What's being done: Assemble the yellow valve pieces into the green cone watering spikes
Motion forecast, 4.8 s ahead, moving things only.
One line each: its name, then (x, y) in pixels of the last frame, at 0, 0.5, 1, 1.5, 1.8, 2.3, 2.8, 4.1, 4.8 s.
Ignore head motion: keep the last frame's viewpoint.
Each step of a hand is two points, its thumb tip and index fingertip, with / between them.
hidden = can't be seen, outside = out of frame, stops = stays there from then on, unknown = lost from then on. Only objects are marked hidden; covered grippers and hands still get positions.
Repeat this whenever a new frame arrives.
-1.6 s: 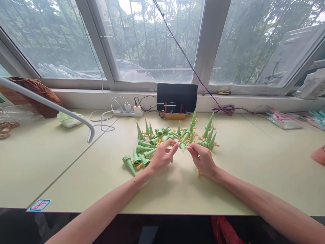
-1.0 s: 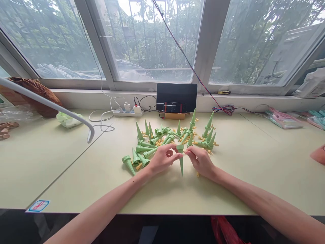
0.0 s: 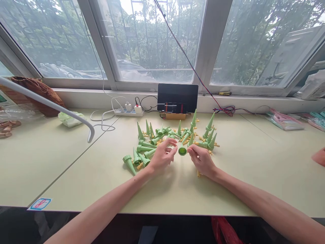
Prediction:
left hand: (179, 148)/(179, 146) (184, 155)/(181, 154) (183, 157)/(185, 151) (180, 148)/(180, 146) (185, 155)/(182, 151) (182, 155)/(184, 149) (180, 146)/(179, 153) (181, 150)/(180, 148) (186, 156)/(181, 151)

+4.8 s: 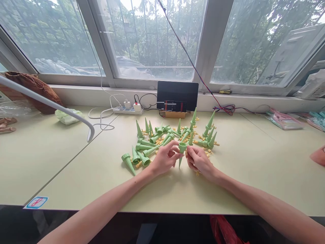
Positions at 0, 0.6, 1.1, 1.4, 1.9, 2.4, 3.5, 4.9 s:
green cone watering spike: (182, 152) (182, 153) (182, 155) (183, 156) (182, 155) (182, 155) (177, 151) (175, 150)
yellow valve piece: (186, 153) (186, 154) (186, 151) (186, 152) (186, 152) (186, 152) (181, 148) (180, 152)
left hand: (185, 155)/(180, 149) (186, 155)/(181, 150) (185, 151)/(181, 151) (186, 154)/(182, 149) (186, 154)/(182, 149) (186, 153)/(183, 149) (180, 148)/(178, 143) (185, 165)/(191, 168)
right hand: (187, 146)/(190, 158) (186, 146)/(191, 157) (186, 149)/(191, 158) (187, 149)/(190, 159) (187, 150)/(191, 159) (186, 149)/(190, 159) (187, 146)/(189, 152) (188, 157)/(193, 163)

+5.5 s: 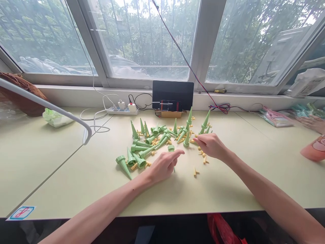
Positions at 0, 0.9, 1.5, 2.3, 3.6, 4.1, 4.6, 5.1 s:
yellow valve piece: hidden hidden hidden hidden (178, 153) (177, 150) (180, 148) (180, 145)
left hand: (173, 159)/(185, 155) (181, 159)/(184, 158) (180, 159)/(184, 159) (179, 156)/(182, 157) (174, 159)/(177, 144) (174, 156)/(176, 144) (176, 152)/(173, 139) (177, 149)/(174, 140)
right hand: (195, 139)/(206, 147) (201, 152)/(205, 155) (203, 150)/(204, 155) (189, 154)/(190, 153) (183, 150)/(180, 150) (185, 148)/(183, 149) (185, 147)/(184, 146) (187, 146)/(185, 146)

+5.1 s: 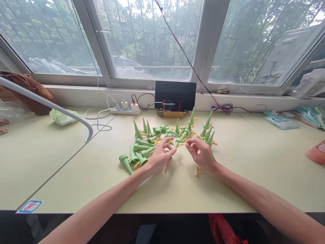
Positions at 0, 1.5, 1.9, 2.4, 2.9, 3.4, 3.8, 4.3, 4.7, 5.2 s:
left hand: (179, 148)/(176, 139) (184, 151)/(182, 152) stops
right hand: (188, 146)/(187, 146) (185, 149)/(184, 148) stops

